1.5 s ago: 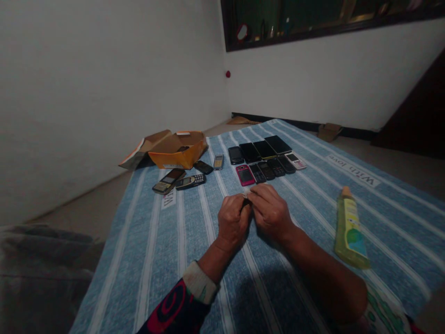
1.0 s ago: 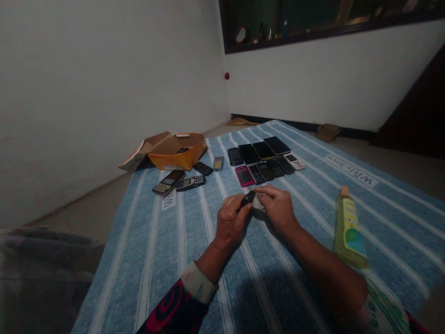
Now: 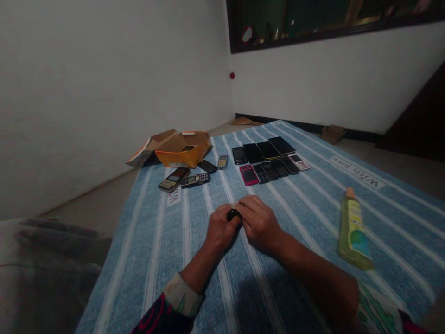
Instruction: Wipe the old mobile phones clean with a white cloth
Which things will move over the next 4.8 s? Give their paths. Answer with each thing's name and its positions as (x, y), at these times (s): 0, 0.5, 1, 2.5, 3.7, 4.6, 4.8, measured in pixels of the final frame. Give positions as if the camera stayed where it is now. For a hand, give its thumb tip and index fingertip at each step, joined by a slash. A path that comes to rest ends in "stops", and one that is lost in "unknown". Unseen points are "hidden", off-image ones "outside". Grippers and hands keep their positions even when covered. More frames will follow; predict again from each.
black keypad mobile phone: (232, 214) (237, 213) (240, 211) (238, 211) (241, 206) (244, 202) (243, 202)
small white cloth: (234, 206) hidden hidden hidden (254, 199) (254, 202) (254, 203)
left hand: (239, 214)/(241, 216) (240, 215)/(242, 213) (240, 216)/(242, 213) (239, 216)/(241, 215) (239, 215)/(241, 215) (243, 206)/(244, 208) (243, 207)/(245, 208)
right hand: (243, 211)/(233, 211) (247, 208)/(241, 211) (249, 205)/(242, 206) (249, 203)/(242, 205) (259, 196)/(247, 192) (257, 199)/(245, 194) (257, 200)/(245, 196)

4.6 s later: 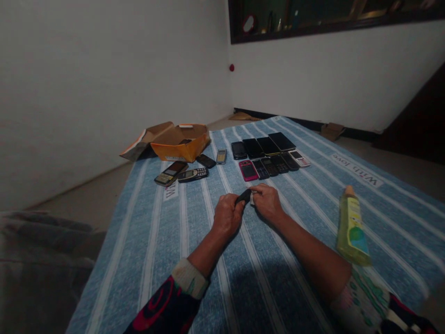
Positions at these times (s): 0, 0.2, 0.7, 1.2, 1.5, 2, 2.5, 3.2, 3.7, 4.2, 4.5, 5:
black keypad mobile phone: (243, 198) (242, 198) (241, 197) (242, 197) (242, 197) (239, 194) (235, 193) (235, 192) (234, 191) (231, 192) (238, 198) (234, 204)
small white cloth: (252, 198) (253, 198) (252, 196) (255, 200) (256, 196) (251, 198) (245, 202) (246, 209) (244, 216) (244, 215) (250, 200) (239, 202)
left hand: (242, 202)/(243, 204) (242, 202)/(243, 204) (242, 201)/(244, 202) (241, 199)/(243, 198) (242, 199)/(244, 199) (241, 195)/(242, 196) (237, 193)/(240, 197) (238, 193)/(239, 195) (234, 192)/(237, 194) (231, 192)/(234, 197) (238, 201)/(242, 203) (234, 206)/(234, 204)
right hand: (256, 194)/(244, 190) (256, 196)/(244, 191) (257, 191)/(245, 186) (256, 195)/(248, 191) (257, 192)/(249, 185) (251, 190)/(246, 183) (246, 196)/(240, 190) (243, 201)/(241, 197) (238, 209)/(236, 207) (240, 209)/(236, 205) (252, 195)/(243, 191) (243, 205)/(232, 196)

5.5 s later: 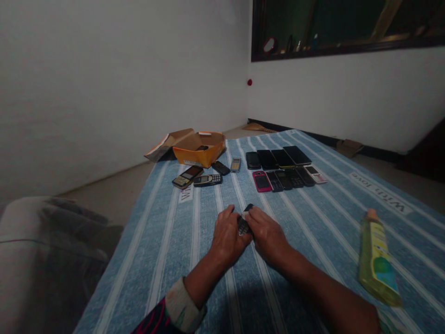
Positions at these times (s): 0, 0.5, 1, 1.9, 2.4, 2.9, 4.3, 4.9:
small white cloth: (245, 216) (250, 209) (250, 210) (244, 216) (242, 219) (236, 227) (239, 227) (241, 226)
left hand: (248, 233)/(241, 221) (247, 236)/(241, 222) (243, 242)/(236, 221) (240, 240)/(235, 229) stops
right hand: (254, 227)/(242, 217) (253, 220)/(245, 213) (257, 219)/(245, 212) (244, 228)/(238, 223) (244, 230)/(238, 225) (240, 233)/(234, 230) (247, 234)/(238, 229) (252, 233)/(239, 230)

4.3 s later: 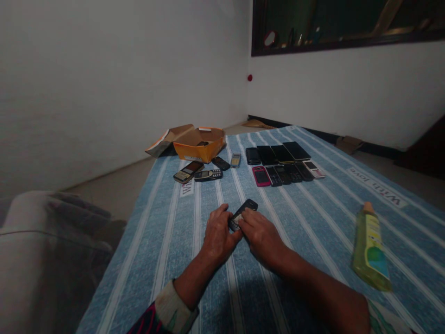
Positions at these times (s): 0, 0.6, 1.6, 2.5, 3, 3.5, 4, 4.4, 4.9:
black keypad mobile phone: (242, 213) (242, 214) (245, 206) (245, 208) (245, 210) (251, 211) (257, 210) (259, 217) (255, 215)
small white cloth: (238, 220) (240, 218) (238, 215) (238, 214) (241, 211) (249, 205) (252, 208) (254, 208) (257, 214)
left hand: (239, 229)/(235, 220) (240, 230)/(235, 219) (241, 222)/(238, 213) (241, 225)/(238, 218) (243, 225)/(239, 220) (254, 225)/(245, 221) (251, 225)/(250, 217) (250, 218)/(263, 198) (248, 219)/(255, 205)
right hand: (246, 227)/(237, 221) (251, 225)/(238, 222) (249, 221)/(238, 218) (244, 217)/(237, 217) (247, 214)/(241, 215) (253, 211)/(247, 212) (260, 214)/(253, 215) (260, 213)/(253, 217) (265, 218)/(255, 221)

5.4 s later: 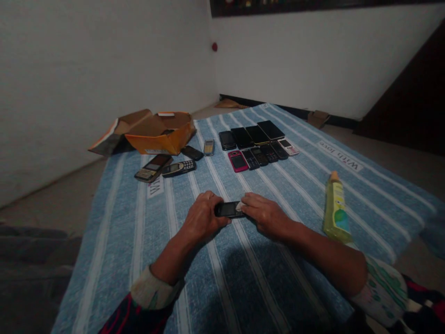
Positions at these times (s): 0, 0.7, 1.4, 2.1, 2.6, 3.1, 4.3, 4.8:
small white cloth: (240, 207) (228, 208) (231, 200) (228, 209) (235, 204) (231, 204) (225, 206) (231, 200)
right hand: (249, 211)/(237, 212) (234, 213)/(229, 214) (234, 206)/(230, 210) (239, 215)/(226, 215) (247, 210)/(233, 208) (242, 208)/(229, 211) (236, 207)/(226, 213) (242, 205)/(229, 208)

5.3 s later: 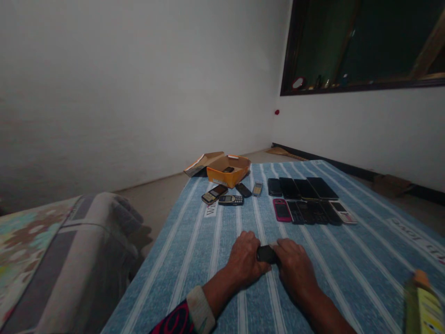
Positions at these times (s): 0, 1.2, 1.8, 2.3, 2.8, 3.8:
left hand: (269, 268)/(260, 256) (265, 265)/(261, 252) (266, 266)/(261, 254) (265, 266)/(260, 255) (268, 268)/(260, 254) (262, 261)/(259, 252)
right hand: (286, 256)/(270, 250) (286, 257)/(273, 251) (281, 256)/(274, 253) (282, 253)/(274, 248) (289, 252)/(274, 243) (293, 249)/(277, 235)

